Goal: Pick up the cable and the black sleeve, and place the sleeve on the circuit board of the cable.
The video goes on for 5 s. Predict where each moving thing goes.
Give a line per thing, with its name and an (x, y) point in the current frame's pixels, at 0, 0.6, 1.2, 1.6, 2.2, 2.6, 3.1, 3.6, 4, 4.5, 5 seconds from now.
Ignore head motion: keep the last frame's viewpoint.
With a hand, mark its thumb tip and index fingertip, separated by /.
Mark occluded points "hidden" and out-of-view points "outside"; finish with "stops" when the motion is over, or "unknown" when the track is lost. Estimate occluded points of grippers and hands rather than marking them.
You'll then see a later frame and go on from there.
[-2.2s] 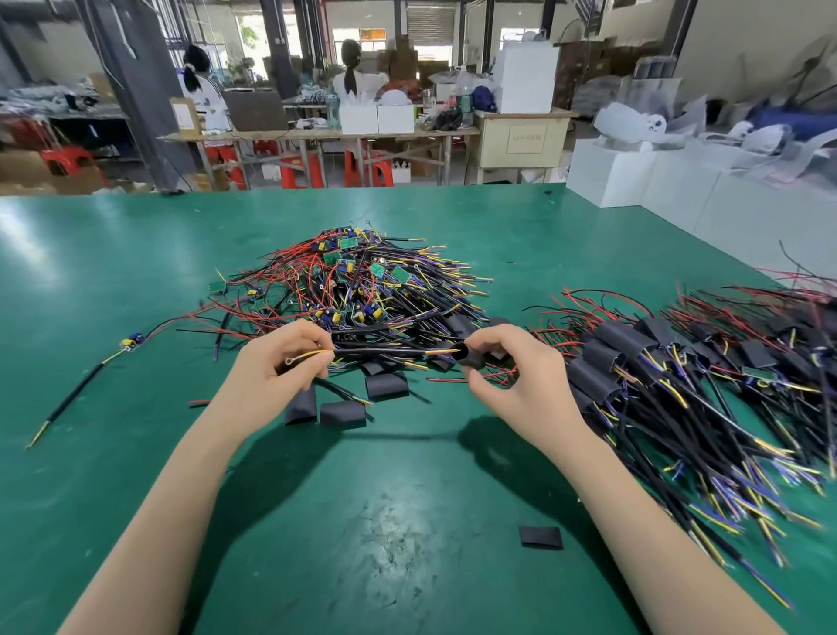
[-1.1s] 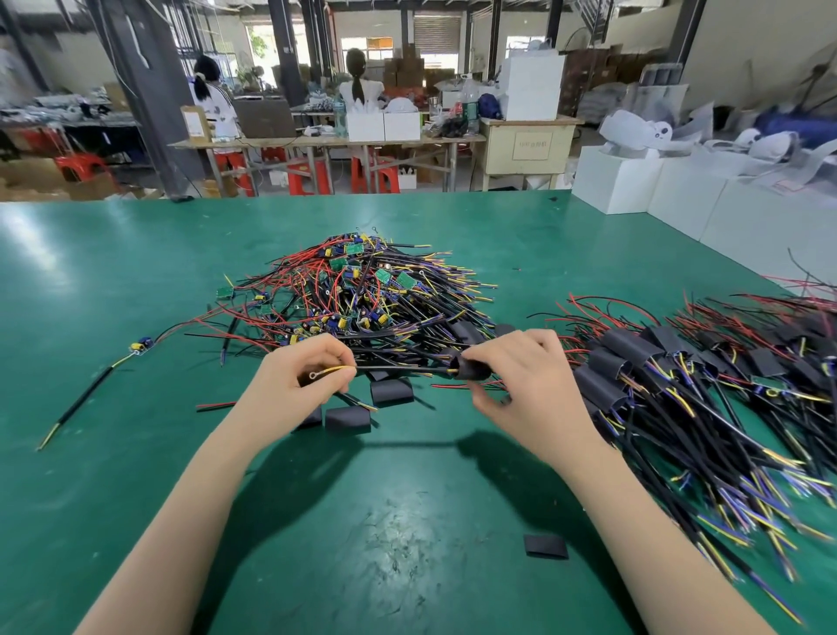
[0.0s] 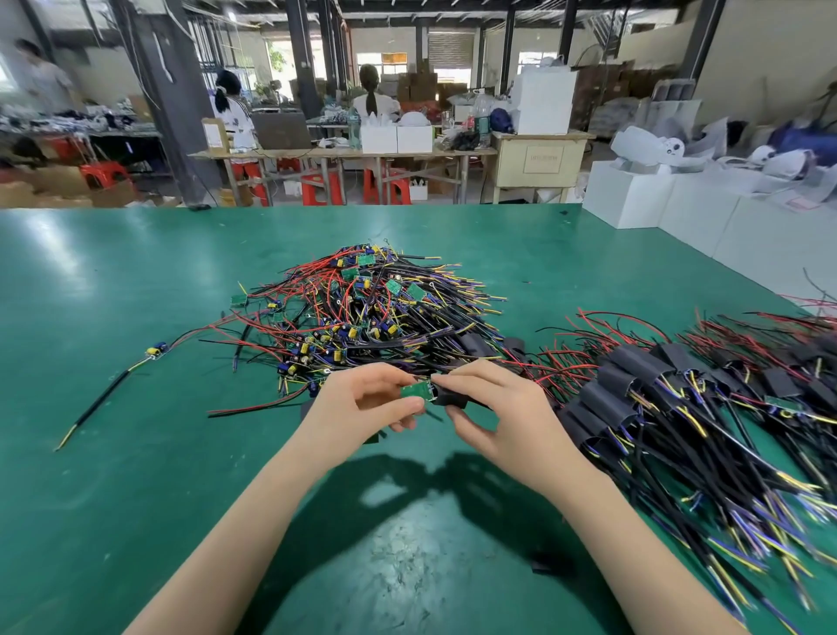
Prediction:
cable with circuit board: (417, 390) (411, 395) (417, 393) (411, 388) (409, 393) (402, 376) (404, 375) (406, 378) (408, 380) (411, 385) (410, 388)
black sleeve: (449, 394) (442, 396) (442, 397) (440, 394) (436, 398) (424, 379) (427, 380) (427, 382) (427, 381) (429, 386) (428, 393)
left hand: (417, 403)/(417, 390) (413, 403)/(413, 396) (415, 410)/(413, 389) (410, 404)/(410, 388) (410, 406)/(416, 385) (400, 389)/(404, 365) (398, 386)/(401, 371) (399, 388)/(399, 372) (400, 394)/(404, 380) (406, 395)/(409, 382) (407, 398)/(408, 388)
right hand: (449, 406)/(434, 376) (432, 407)/(428, 365) (448, 384)/(439, 365) (434, 410)/(428, 366) (431, 408)/(427, 365) (437, 396)/(443, 347) (447, 387)/(438, 343) (443, 382)/(438, 347) (447, 381)/(437, 354) (448, 385)/(435, 366) (429, 403)/(427, 370)

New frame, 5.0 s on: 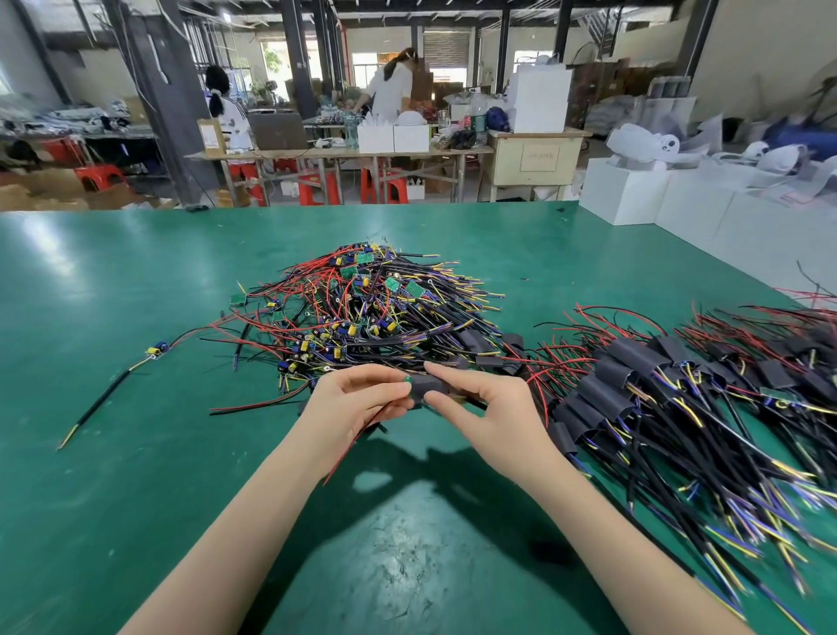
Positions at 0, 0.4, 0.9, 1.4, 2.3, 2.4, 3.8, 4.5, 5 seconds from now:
cable with circuit board: (409, 382) (410, 386) (409, 377) (416, 380) (662, 319) (665, 342) stops
black sleeve: (428, 388) (431, 388) (425, 379) (432, 381) (659, 316) (661, 340) stops
cable with circuit board: hidden hidden hidden hidden hidden hidden (325, 381) (326, 370) (333, 348)
black sleeve: (403, 400) (403, 400) (403, 400) (403, 400) (403, 400) (403, 400) (408, 418) (439, 440) (494, 377)
left hand: (407, 393)/(407, 382) (403, 395)/(407, 385) (404, 386)/(404, 374) (406, 388)/(412, 376) (363, 355)/(373, 344) (369, 360)/(376, 348) (336, 382)/(344, 372) (361, 359)/(366, 368) (333, 353)/(346, 350)
right hand: (429, 397)/(426, 365) (431, 395)/(426, 373) (442, 374)/(435, 357) (447, 375)/(438, 357) (663, 321)/(666, 306) (668, 343)/(670, 332) (406, 429)/(408, 407) (437, 452)/(442, 430) (493, 392)/(489, 377)

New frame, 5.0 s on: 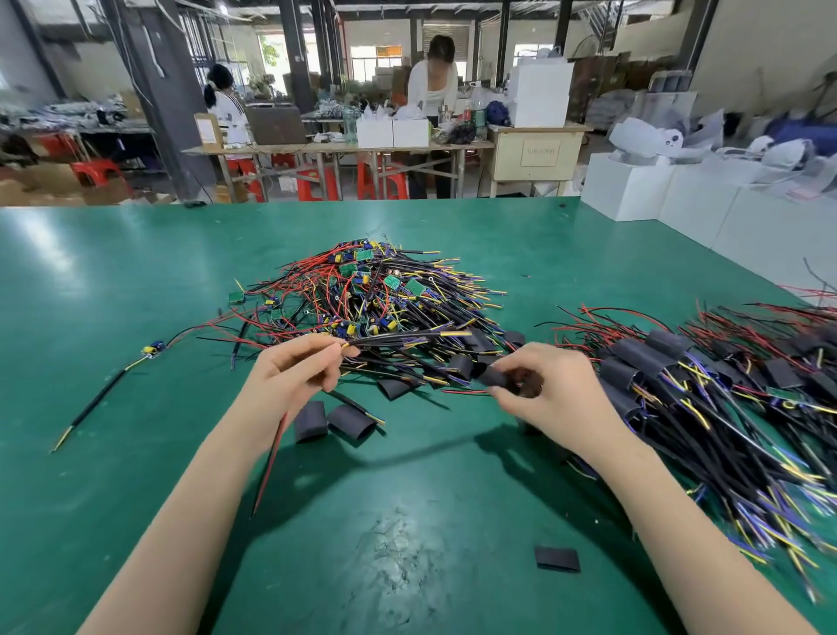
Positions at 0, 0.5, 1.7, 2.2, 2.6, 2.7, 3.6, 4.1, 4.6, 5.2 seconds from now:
cable with circuit board: (333, 348) (344, 364) (412, 395) (409, 395) (409, 393) (409, 394) (530, 304) (659, 347) stops
black sleeve: (498, 378) (500, 370) (452, 403) (445, 402) (442, 398) (442, 399) (530, 304) (655, 344) stops
cable with circuit board: hidden hidden hidden hidden hidden hidden hidden hidden (321, 362) (309, 335)
left hand: (333, 354)/(347, 351) (346, 367)/(361, 367) (404, 412)/(413, 388) (409, 412)/(416, 391) (400, 401)/(398, 389) (399, 406)/(399, 386) (352, 348)/(360, 337) (341, 361)/(348, 349) (323, 386)/(331, 373) (308, 342)/(309, 339)
right hand: (496, 392)/(492, 377) (498, 385)/(493, 359) (447, 418)/(442, 388) (440, 416)/(435, 384) (439, 412)/(436, 377) (437, 411)/(436, 376) (544, 308)/(541, 280) (605, 313)/(620, 294) (495, 379)/(456, 352) (476, 387)/(471, 388)

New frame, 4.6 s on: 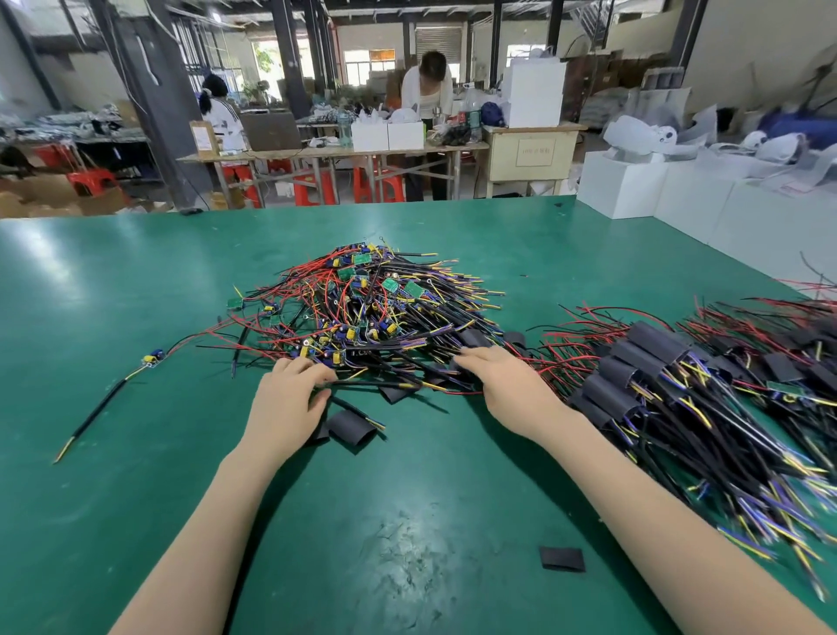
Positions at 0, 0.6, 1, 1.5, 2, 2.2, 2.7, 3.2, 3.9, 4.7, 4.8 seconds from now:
cable with circuit board: (320, 367) (307, 340) (343, 344) (359, 356) (416, 406) (388, 413) (410, 420) (410, 403) (414, 401) (414, 389) (414, 386)
black sleeve: (464, 371) (468, 378) (483, 353) (487, 353) (445, 404) (456, 397) (440, 408) (440, 401) (432, 409) (426, 390) (425, 388)
left hand: (323, 391)/(330, 378) (306, 347)/(307, 344) (340, 350)/(346, 350) (352, 363)/(362, 363) (420, 410)/(425, 388) (391, 427)/(395, 399) (400, 416)/(398, 411) (400, 408)/(409, 406) (408, 409)/(413, 391) (408, 400)/(405, 381) (406, 398)/(405, 380)
right hand: (495, 380)/(455, 354) (477, 388)/(471, 389) (484, 361)/(489, 353) (484, 372)/(481, 343) (450, 418)/(447, 395) (461, 408)/(456, 391) (444, 422)/(440, 393) (441, 414)/(439, 387) (435, 416)/(430, 393) (435, 397)/(425, 362) (434, 395)/(424, 355)

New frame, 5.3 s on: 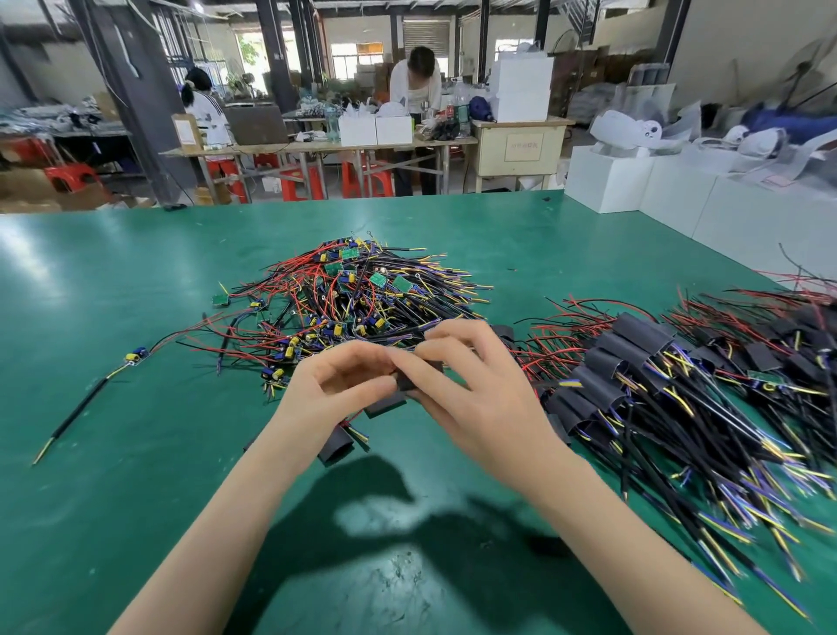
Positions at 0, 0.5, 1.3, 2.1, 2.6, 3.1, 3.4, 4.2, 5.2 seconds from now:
cable with circuit board: (403, 380) (657, 325) (668, 328) (668, 328) (668, 328) hidden hidden hidden hidden
black sleeve: (408, 380) (654, 322) (664, 324) stops
cable with circuit board: hidden (304, 397) (297, 394) (304, 334) (330, 367) (344, 377) (352, 384) (379, 417) (391, 398)
black sleeve: (385, 403) (385, 403) (377, 402) (414, 430) (462, 368) (467, 368) (452, 389) (444, 393) (421, 402)
left hand: (392, 382)/(398, 363) (318, 345)/(334, 348) (302, 394)/(312, 390) (314, 337)/(319, 324) (331, 373)/(339, 365) (341, 384)/(353, 376) (351, 389)/(362, 384) (379, 432)/(377, 418) (391, 403)/(390, 382)
right hand: (420, 365)/(402, 336) (645, 316)/(668, 313) (390, 405)/(387, 388) (409, 439)/(413, 412) (461, 385)/(469, 365) (461, 384)/(472, 361) (454, 411)/(464, 382) (445, 413)/(454, 387) (417, 418)/(422, 394)

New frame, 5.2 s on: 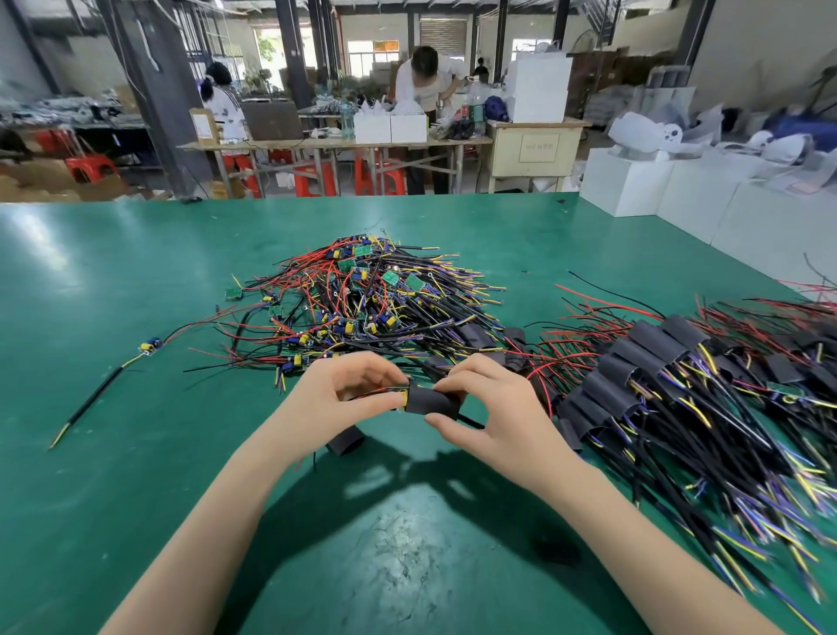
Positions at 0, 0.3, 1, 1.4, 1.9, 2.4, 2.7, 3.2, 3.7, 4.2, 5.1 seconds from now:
cable with circuit board: (403, 397) (404, 387) (472, 354) (663, 337) (652, 349) stops
black sleeve: (433, 402) (437, 395) (472, 354) (659, 334) (646, 345) stops
cable with circuit board: hidden hidden hidden hidden hidden hidden hidden (368, 369) (344, 374) (267, 312) (342, 299)
black sleeve: (528, 409) (528, 409) (528, 409) (528, 409) (528, 409) (519, 405) (509, 410) (423, 436) (429, 450) (442, 445) (481, 408)
left hand: (402, 402)/(402, 381) (393, 403)/(390, 380) (368, 360)/(375, 332) (363, 365)/(374, 353) (316, 362)/(319, 338) (313, 385)/(320, 361) (347, 391)/(347, 378) (379, 378)/(381, 361) (344, 387)/(347, 375) (277, 314)/(279, 306) (322, 319)/(333, 284)
right hand: (428, 418)/(433, 394) (435, 408)/(442, 387) (472, 365)/(483, 344) (655, 345)/(684, 326) (478, 422)/(482, 406) (548, 450)/(549, 429) (495, 409)/(499, 408) (422, 448)/(430, 418) (423, 454)/(422, 437) (435, 452)/(438, 425) (478, 422)/(478, 401)

